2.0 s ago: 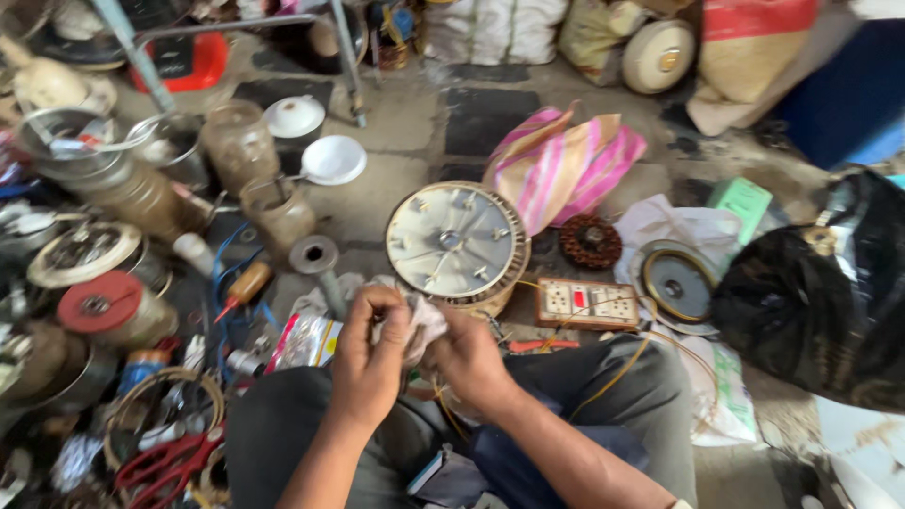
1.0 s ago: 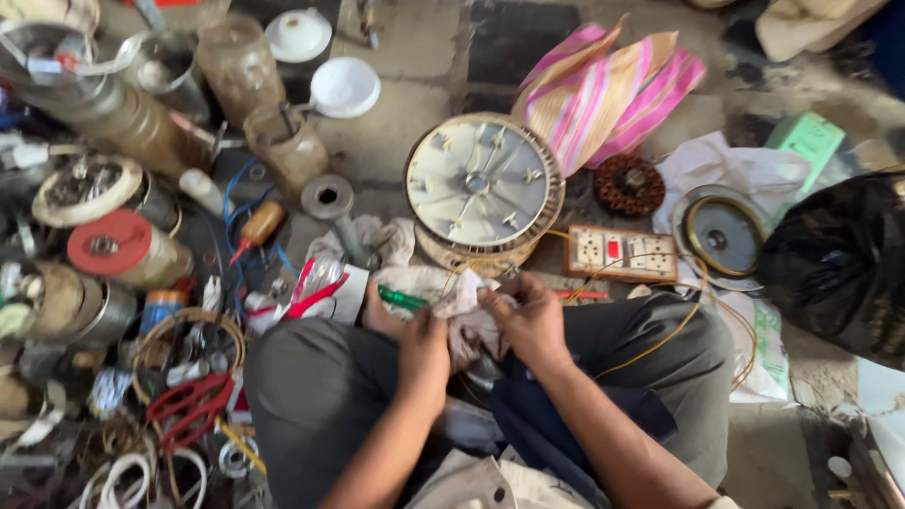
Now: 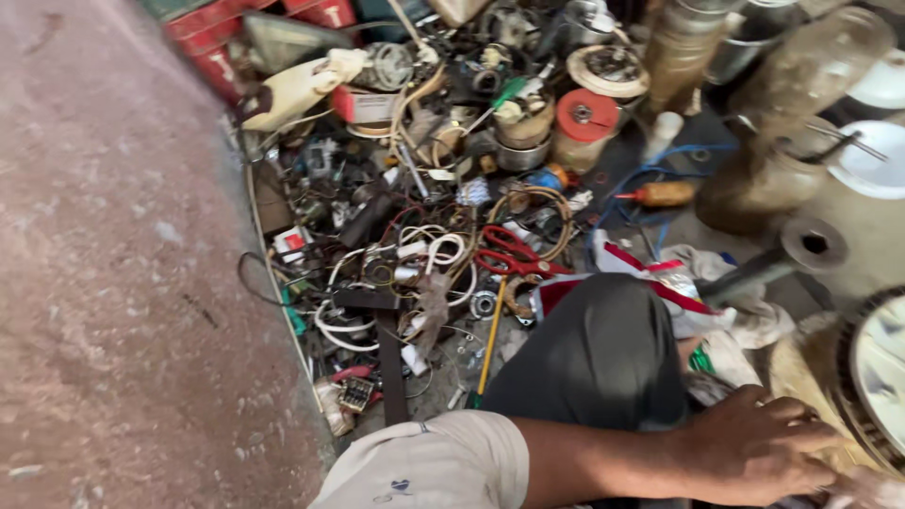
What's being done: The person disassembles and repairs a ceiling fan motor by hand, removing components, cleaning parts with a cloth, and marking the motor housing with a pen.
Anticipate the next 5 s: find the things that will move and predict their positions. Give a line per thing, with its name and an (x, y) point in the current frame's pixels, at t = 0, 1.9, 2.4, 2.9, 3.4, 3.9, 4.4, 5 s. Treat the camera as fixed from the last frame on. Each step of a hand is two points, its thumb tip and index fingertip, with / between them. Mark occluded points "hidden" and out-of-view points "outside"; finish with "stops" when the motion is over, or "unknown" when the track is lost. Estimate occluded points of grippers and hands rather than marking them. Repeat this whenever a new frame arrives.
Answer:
round white fan cover plate: (884, 370) (884, 370) (884, 370) (884, 370) (884, 370) (883, 404) outside (883, 447)
dark blue marker pen: hidden (464, 389) (522, 365) (643, 316) outside outside outside outside

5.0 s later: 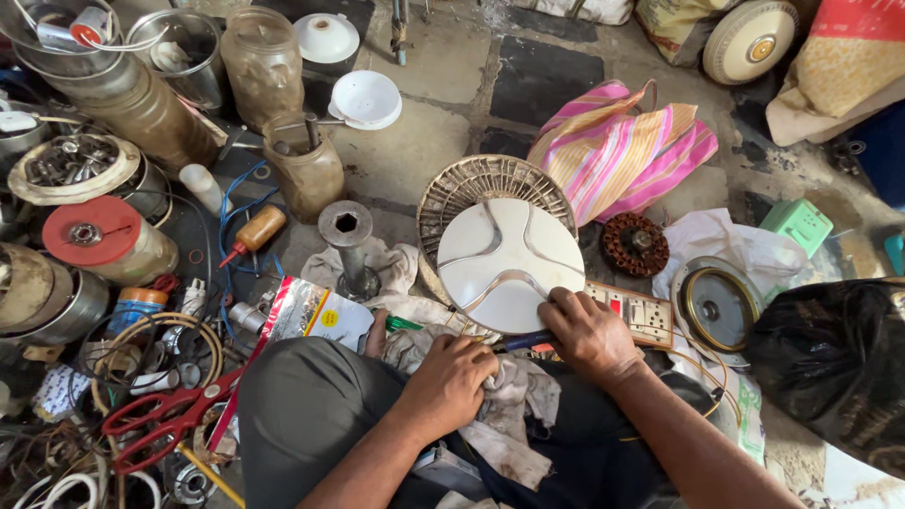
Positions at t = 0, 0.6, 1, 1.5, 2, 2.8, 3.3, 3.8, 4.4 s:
stained pinkish-white cloth: (509, 413) (553, 274) (580, 265) (545, 221) (501, 225) (478, 228) (521, 261) (516, 250) (444, 267)
round white fan cover plate: (509, 264) (497, 243) (507, 248) (513, 274) (517, 281) (517, 260) (494, 238) (509, 255) (492, 248)
dark blue marker pen: (526, 341) (524, 345) (523, 347) (514, 356) (512, 365) (543, 309) (572, 313) (560, 329) (559, 306)
left hand: (479, 385)/(491, 370) (499, 278)/(502, 253) (534, 300)/(541, 263) (518, 279)/(517, 244) (491, 266)/(467, 218) (488, 249)/(482, 213) (547, 323)/(561, 286) (527, 302)/(527, 259) (454, 278)/(413, 244)
right hand: (549, 335)/(544, 308) (558, 327)/(544, 302) (546, 337)/(539, 323) (542, 339)/(531, 318) (535, 344)/(522, 317) (541, 323)/(568, 290) (555, 311)/(551, 303) (552, 303)/(547, 302) (550, 289)/(539, 297)

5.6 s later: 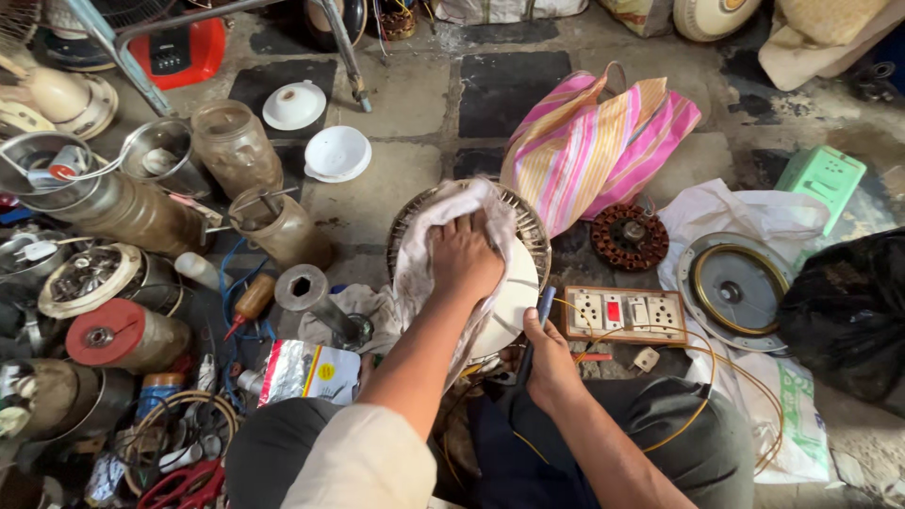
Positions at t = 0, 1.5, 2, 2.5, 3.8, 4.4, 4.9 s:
stained pinkish-white cloth: (438, 247) (438, 381) stops
round white fan cover plate: (484, 283) (450, 290) (486, 286) (477, 283) (477, 283) (477, 283) (485, 291)
dark blue marker pen: (536, 334) (477, 380) (552, 341) (463, 352) (487, 380) (485, 397) (566, 318)
left hand: (506, 249)/(484, 215) (352, 267)/(415, 253) (418, 266)/(392, 252) (446, 327)/(468, 330) (445, 324)/(488, 319) (409, 311)/(430, 317) (420, 256)/(413, 246)
right hand: (532, 310)/(517, 316) (512, 372)/(496, 358) (534, 367)/(530, 357) (507, 369)/(502, 384) (509, 363)/(481, 389) (495, 391)/(499, 381) (553, 325)/(558, 285)

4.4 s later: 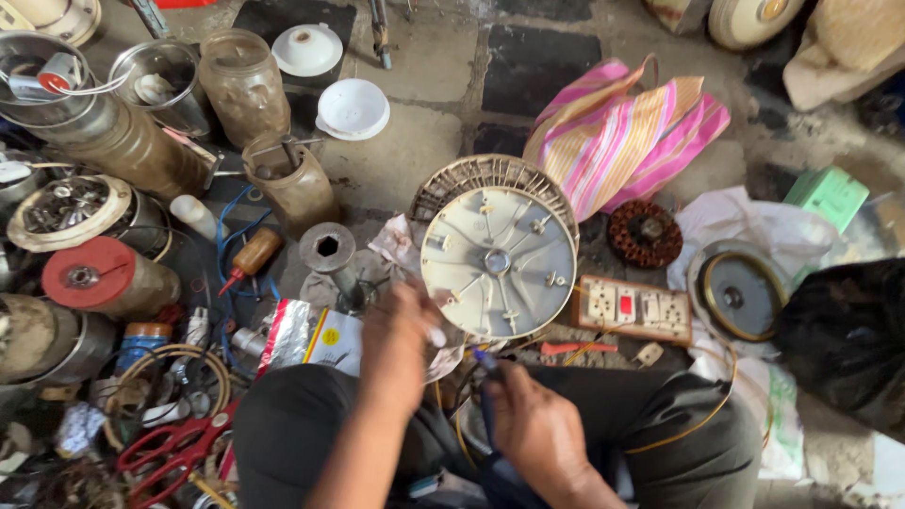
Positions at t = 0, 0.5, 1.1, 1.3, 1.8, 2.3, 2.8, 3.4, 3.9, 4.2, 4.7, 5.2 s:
round white fan cover plate: (496, 263) (487, 279) (476, 272) stops
dark blue marker pen: (488, 389) (585, 317) (534, 247) (536, 244) (531, 244) (536, 242) (534, 241) (545, 238) (538, 237) (538, 231) (549, 233) (548, 223)
left hand: (417, 294)/(434, 301) (426, 235)/(418, 223) (429, 217)/(426, 215) (429, 215)/(428, 212) stops
right hand: (500, 383)/(502, 373) (573, 323)/(578, 283) (516, 249)/(519, 235) (519, 244)/(522, 233) (513, 246)/(516, 232) (517, 240)/(522, 230) (516, 239)/(520, 228) (529, 234)/(533, 224) (519, 231)/(524, 222) (521, 225)/(526, 218) (533, 228)/(537, 223) (530, 221)/(536, 211)

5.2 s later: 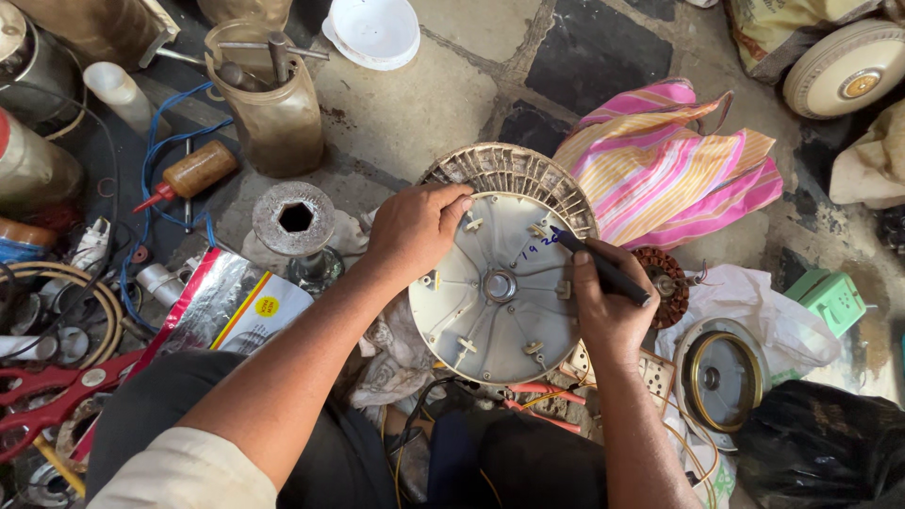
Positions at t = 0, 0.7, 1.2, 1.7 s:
right hand: (582, 257)/(591, 246) (573, 256)/(582, 244) (598, 256)/(601, 250) (588, 271)/(592, 269)

